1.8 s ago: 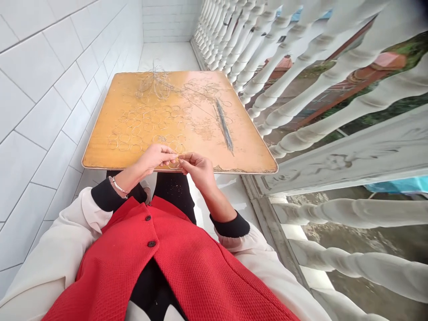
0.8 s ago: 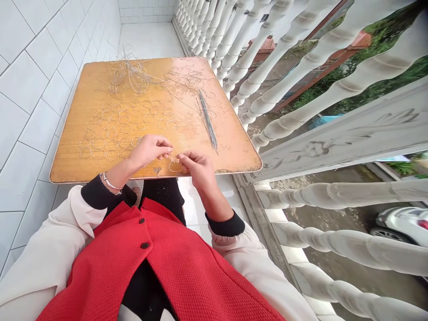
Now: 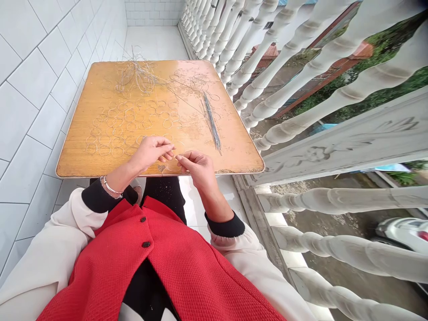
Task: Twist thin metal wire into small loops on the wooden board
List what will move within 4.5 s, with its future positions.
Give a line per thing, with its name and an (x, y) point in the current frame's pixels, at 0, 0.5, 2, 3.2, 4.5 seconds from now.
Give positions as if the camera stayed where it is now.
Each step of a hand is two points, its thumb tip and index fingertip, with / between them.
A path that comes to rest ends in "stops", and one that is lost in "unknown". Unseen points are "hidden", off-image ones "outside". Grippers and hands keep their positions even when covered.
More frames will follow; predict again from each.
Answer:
left hand: (174, 146)/(174, 151) (173, 149)/(172, 153) (172, 154)/(173, 152) (174, 164)/(172, 167) (169, 161)/(164, 169)

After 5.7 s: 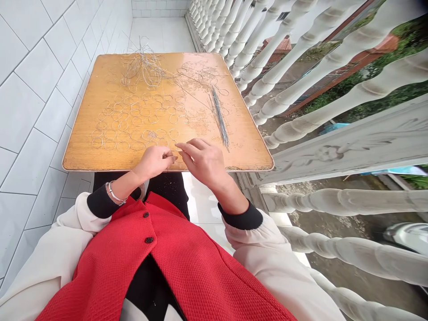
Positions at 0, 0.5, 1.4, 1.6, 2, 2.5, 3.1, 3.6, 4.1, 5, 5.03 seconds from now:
small twisted wire loop: (176, 154) (178, 152) (184, 150) (185, 151) (186, 149) (186, 154) (183, 145) (187, 147) stops
left hand: (177, 157)/(170, 165) (175, 153)/(171, 160) (182, 152)/(177, 160) (183, 152)/(179, 160) (184, 147)/(181, 154) (187, 141)/(186, 155) (169, 131)/(170, 135) (174, 140)/(179, 131) (181, 140)/(193, 142) (186, 138)/(184, 141) (187, 138)/(185, 141)
right hand: (183, 151)/(175, 147) (186, 143)/(179, 137) (193, 145)/(185, 144) (194, 145)/(185, 145) (191, 143)/(186, 142) (189, 147)/(189, 152) (197, 139)/(193, 142) (199, 149)/(194, 140) (190, 152)/(187, 149) stops

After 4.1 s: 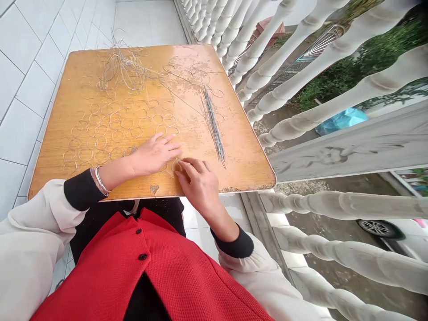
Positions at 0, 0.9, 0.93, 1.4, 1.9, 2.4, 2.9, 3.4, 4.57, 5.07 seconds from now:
small twisted wire loop: (176, 166) (176, 165) (176, 165) (175, 164) (173, 162) (173, 164) (170, 159) (169, 160) (166, 162) (166, 162)
left hand: (168, 156)/(181, 157) (174, 153)/(172, 155) (174, 153)/(173, 155) (174, 155)/(175, 157) (169, 145)/(179, 150) (162, 165)/(168, 155) (160, 169)/(165, 155) (159, 169)/(165, 154) (119, 158)/(125, 141) (86, 142)/(91, 134)
right hand: (178, 171)/(175, 165) (179, 171)/(172, 168) (178, 171)/(172, 168) (176, 169)/(171, 173) (176, 170)/(170, 169) (178, 170)/(173, 171) (171, 164)/(168, 148) (171, 168)/(168, 147) (190, 145)/(184, 129) unknown

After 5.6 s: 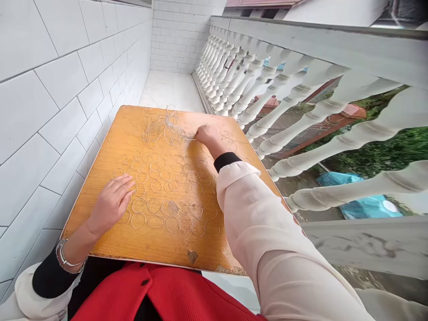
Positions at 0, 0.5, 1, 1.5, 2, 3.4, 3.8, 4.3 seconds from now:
tangled bunch of thin wire: (165, 128) (165, 128) (166, 129) (175, 133) (154, 125) (145, 127) (146, 126) (156, 120)
long thin wire strand: hidden hidden hidden hidden hidden (213, 152) (229, 148) (197, 144)
left hand: (130, 191)/(136, 184) (132, 192)/(138, 187) (133, 192)/(139, 188) (133, 192)/(140, 188) (133, 191)/(139, 186) (161, 131)/(162, 135) (163, 131)/(164, 133) (161, 131)/(170, 128)
right hand: (193, 136)/(195, 134) (210, 119)/(207, 119) (197, 131)/(193, 128) (207, 125)/(201, 129) (176, 124)/(173, 125) (215, 151)/(222, 154) (230, 148)/(235, 150) (199, 144)/(196, 145)

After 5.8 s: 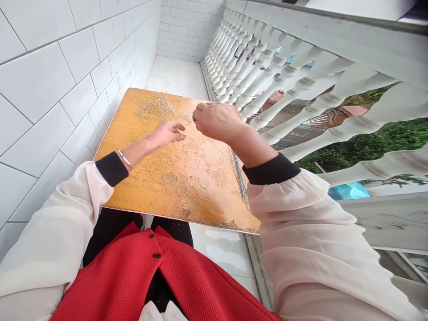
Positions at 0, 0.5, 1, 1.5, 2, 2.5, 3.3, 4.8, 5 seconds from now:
long thin wire strand: hidden (199, 158) (176, 230) (161, 234) (162, 230) (163, 247) (160, 225) (159, 213) (159, 221)
left hand: (185, 137)/(186, 132) (200, 163)/(198, 167) (166, 208)/(165, 214) (154, 215)/(151, 218) (147, 224)/(147, 229) (139, 251)/(147, 250) (158, 204)/(155, 207) (158, 205)/(156, 208) (157, 208)/(156, 209)

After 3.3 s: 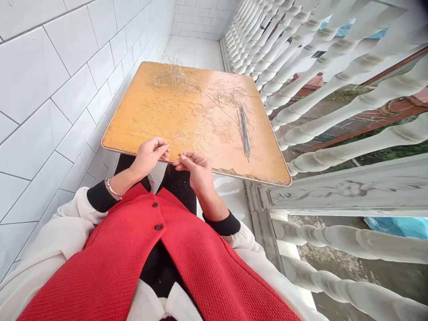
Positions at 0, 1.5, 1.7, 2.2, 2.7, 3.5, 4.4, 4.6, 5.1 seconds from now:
left hand: (169, 145)/(166, 148) (168, 148)/(166, 151) (167, 152)/(166, 153) (164, 156)/(165, 155) (169, 154)/(169, 157) (167, 152)/(162, 150) (164, 145)/(156, 145) stops
right hand: (180, 153)/(180, 157) (169, 157)/(170, 158) (176, 150)/(174, 151) (171, 156)/(172, 157) (175, 150)/(177, 153) (183, 147)/(182, 149) (165, 170)/(158, 165) (164, 171)/(158, 168) (173, 165)/(166, 162)

